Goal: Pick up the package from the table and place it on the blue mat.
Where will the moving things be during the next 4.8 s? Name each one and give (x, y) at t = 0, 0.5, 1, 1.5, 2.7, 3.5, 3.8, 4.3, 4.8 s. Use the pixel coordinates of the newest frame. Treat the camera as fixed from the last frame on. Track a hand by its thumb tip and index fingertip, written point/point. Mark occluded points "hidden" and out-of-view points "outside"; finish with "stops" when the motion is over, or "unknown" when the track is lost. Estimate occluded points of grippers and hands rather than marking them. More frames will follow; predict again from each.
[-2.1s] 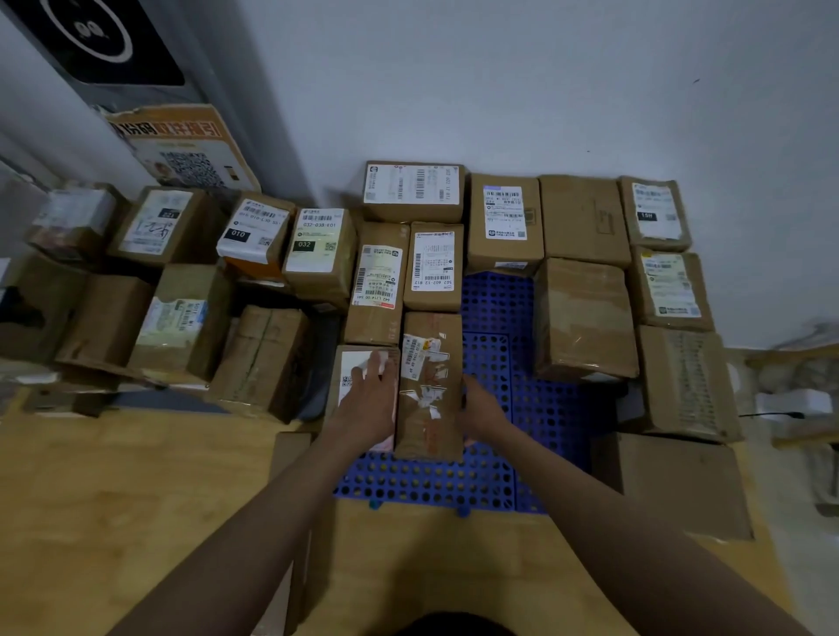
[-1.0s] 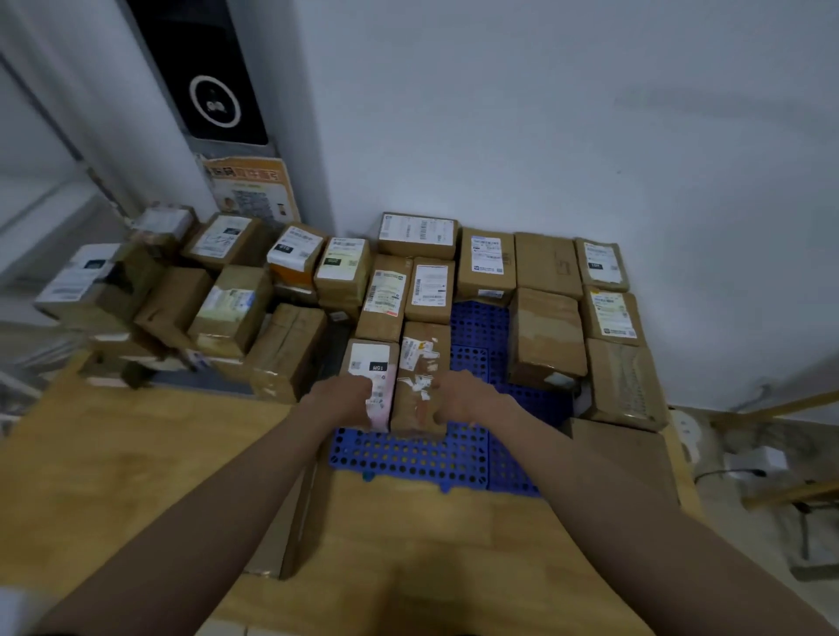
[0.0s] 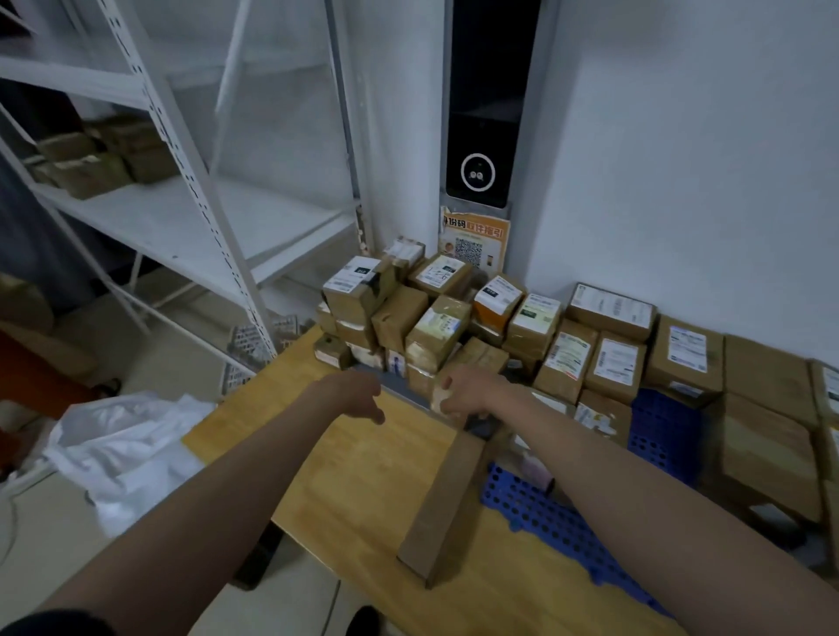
small cardboard box with white 010 label: (358, 288) (358, 288) (363, 287) (362, 288) (499, 300) (673, 437) (705, 452) (695, 426) (678, 415)
left hand: (387, 416)/(379, 387) (321, 319)/(309, 309) (329, 309)/(329, 288) (334, 307)/(339, 293) (458, 319)/(458, 294) (653, 464)/(643, 431) (693, 477)/(687, 448) (678, 443)/(666, 418) (662, 424)/(654, 410)
right hand: (439, 406)/(444, 393) (364, 325)/(378, 322) (356, 304)/(366, 305) (350, 295)/(357, 295) (485, 319)/(522, 304) (690, 479)/(730, 461) (725, 493)/(755, 470) (721, 449)/(736, 438) (699, 436)/(716, 429)

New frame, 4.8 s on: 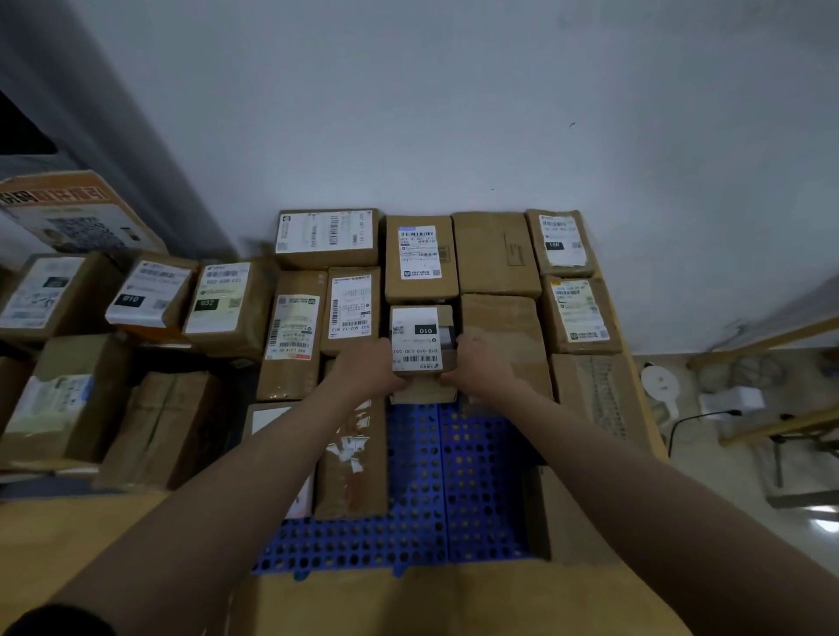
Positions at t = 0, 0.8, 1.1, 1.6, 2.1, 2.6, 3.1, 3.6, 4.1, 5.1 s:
plain brown box with side label: (9, 391) (9, 391) (9, 391) (9, 391) (9, 391) (9, 391) (9, 391) (9, 391) (9, 391) outside
left hand: (403, 379)/(392, 365) (404, 368)/(386, 365) (402, 372)/(393, 362) (377, 409)/(375, 385) (233, 608)/(214, 577) outside outside outside outside outside
right hand: (439, 376)/(455, 353) (447, 359)/(448, 328) (450, 356)/(451, 338) (447, 418)/(448, 389) (355, 563)/(355, 509) outside outside outside outside outside

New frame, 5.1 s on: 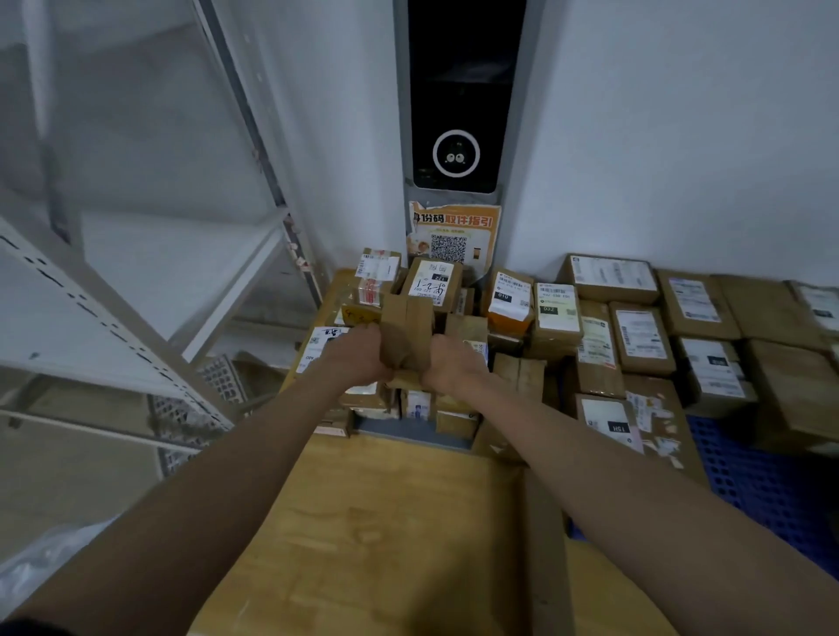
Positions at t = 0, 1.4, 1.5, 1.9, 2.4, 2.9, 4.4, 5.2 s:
plain brown box with side label: (406, 336) (705, 544) (698, 553) (656, 557) (624, 517) (613, 516) (616, 514) (605, 517)
left hand: (393, 375)/(377, 348) (687, 608)/(668, 589) (691, 620)/(668, 599) (677, 617)/(666, 597) (633, 548)/(611, 499) (618, 537)/(597, 484) (612, 524)/(600, 487) (598, 542)/(576, 494)
right hand: (432, 374)/(433, 364) (747, 628)/(751, 612) (739, 625)/(725, 587) (687, 608)/(695, 538) (686, 572)/(671, 500) (685, 564)/(667, 499) (698, 539)/(687, 481) (677, 532)/(651, 484)

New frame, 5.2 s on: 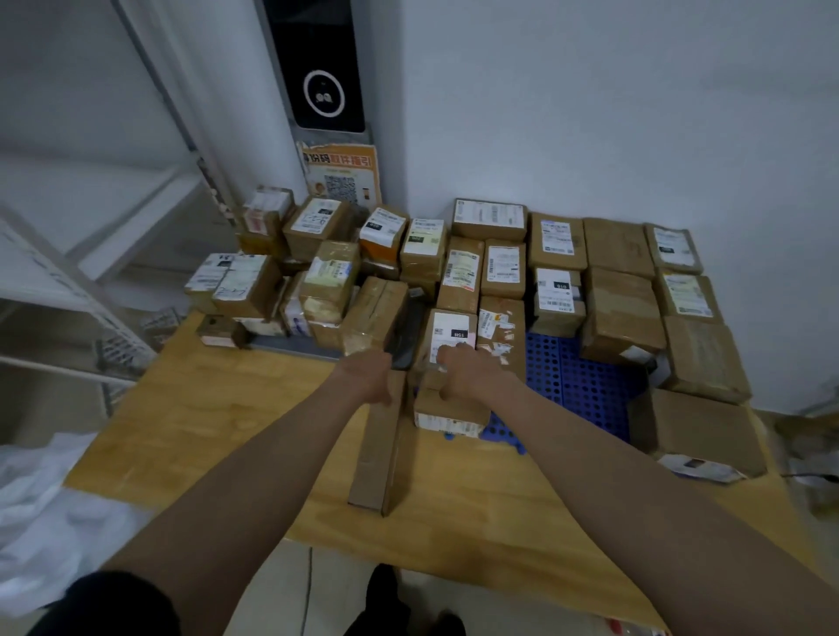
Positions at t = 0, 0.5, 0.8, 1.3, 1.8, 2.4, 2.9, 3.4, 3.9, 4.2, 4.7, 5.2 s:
plain brown box with side label: (450, 404) (450, 404) (450, 404) (450, 404) (450, 404) (450, 404) (448, 402) (444, 405) (409, 404) (382, 372) (417, 341) (552, 376)
cardboard box with yellow-green label: (330, 279) (330, 279) (330, 279) (328, 269) (323, 249) (490, 288) (552, 360) (541, 386) (504, 408) (464, 399) (451, 398) (478, 406)
left hand: (390, 398)/(384, 367) (296, 348)/(293, 323) (270, 317)/(268, 301) (301, 300)/(312, 280) (313, 274)/(307, 257) (459, 352)/(473, 321) (456, 426)/(469, 378) (446, 419)/(466, 370) (405, 425)/(422, 368) (381, 390)/(393, 338) (420, 363)/(434, 309) (555, 393)/(564, 340)
right hand: (447, 388)/(441, 357) (363, 340)/(365, 321) (319, 308)/(336, 283) (323, 300)/(325, 288) (315, 276)/(325, 273) (476, 331)/(530, 311) (547, 405)/(591, 381) (554, 435)/(584, 397) (531, 431)/(542, 395) (497, 423)/(502, 371) (490, 429)/(501, 370) (556, 389)/(566, 338)

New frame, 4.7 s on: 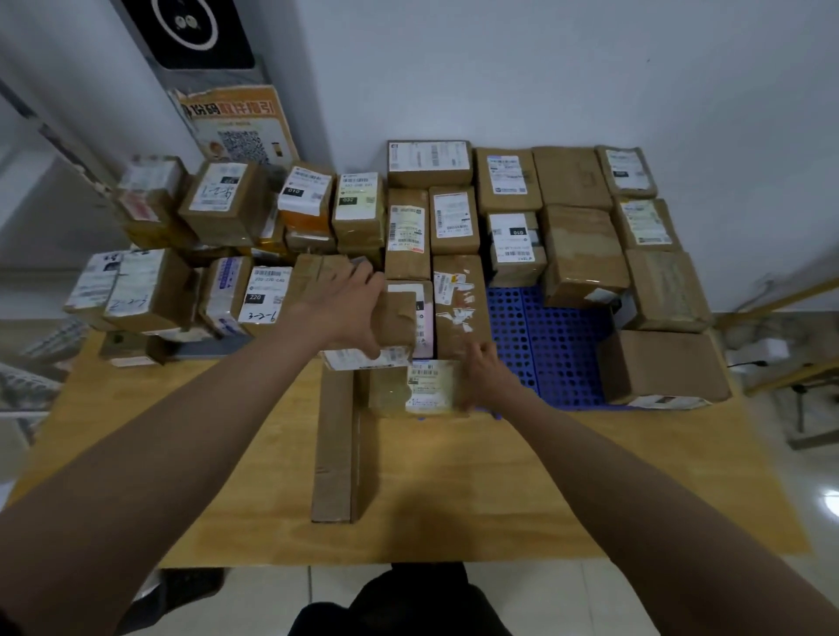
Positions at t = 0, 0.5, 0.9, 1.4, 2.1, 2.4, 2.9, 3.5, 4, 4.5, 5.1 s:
plain brown box with side label: (371, 328) (522, 343) (523, 384) (506, 381) stops
cardboard box with yellow-green label: (419, 388) (450, 394) (432, 382) (420, 378) (420, 383) stops
brown box with taped seam: (315, 285) (315, 285) (315, 285) (315, 285) (315, 285) (315, 285) (315, 285) (315, 293) (307, 278) (370, 242) (538, 264)
left hand: (378, 358)/(383, 290) (531, 366)/(534, 304) (457, 411)/(465, 338) (444, 408)/(455, 348) (452, 405)/(454, 338) (426, 355)/(407, 305) (292, 337)/(273, 297) (307, 340)/(291, 293) (300, 326)/(285, 292) (365, 285)/(354, 239) (550, 308)/(515, 263)
right hand: (466, 407)/(469, 341) (532, 361)/(535, 300) (556, 409)/(549, 358) (536, 407)/(525, 355) (518, 400)/(516, 339) (453, 325)/(457, 296) (350, 316)/(355, 285) (305, 328)/(337, 296) (302, 314)/(330, 278) (375, 285)/(397, 241) (552, 309)/(566, 257)

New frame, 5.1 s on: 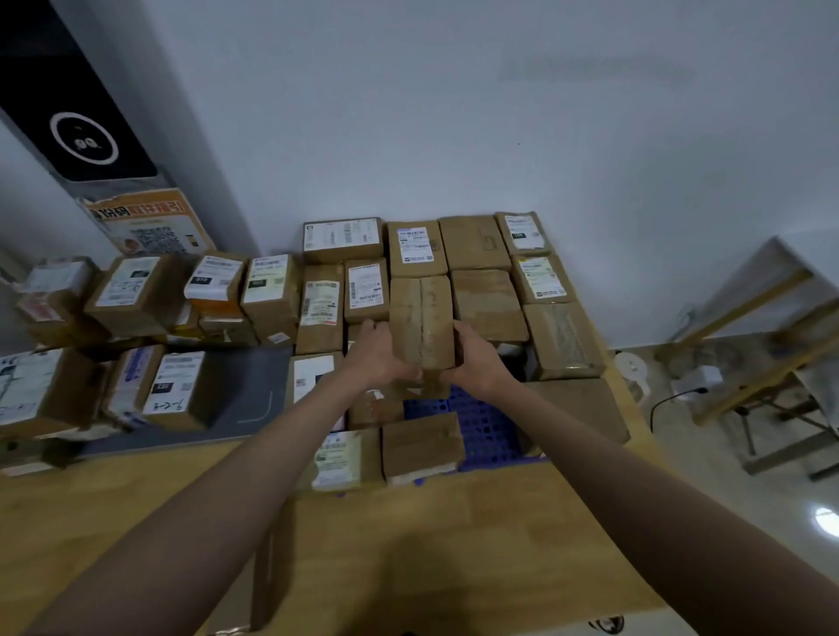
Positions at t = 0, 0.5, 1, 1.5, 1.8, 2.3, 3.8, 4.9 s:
brown box with taped seam: (422, 332) (439, 347) (433, 358) (435, 357) (440, 357) (438, 358) (425, 367) (432, 354)
left hand: (427, 375)/(398, 334) (445, 383)/(420, 350) (433, 395)/(412, 365) (434, 391)/(415, 357) (444, 383)/(419, 353) (459, 377)/(435, 352) (421, 386)/(408, 353) (521, 364)/(509, 324)
right hand: (431, 375)/(444, 324) (452, 383)/(456, 339) (439, 390)/(454, 352) (444, 371)/(458, 355) (466, 363)/(466, 357) (473, 369)/(470, 361) (445, 365)/(446, 369) (568, 351)/(583, 327)

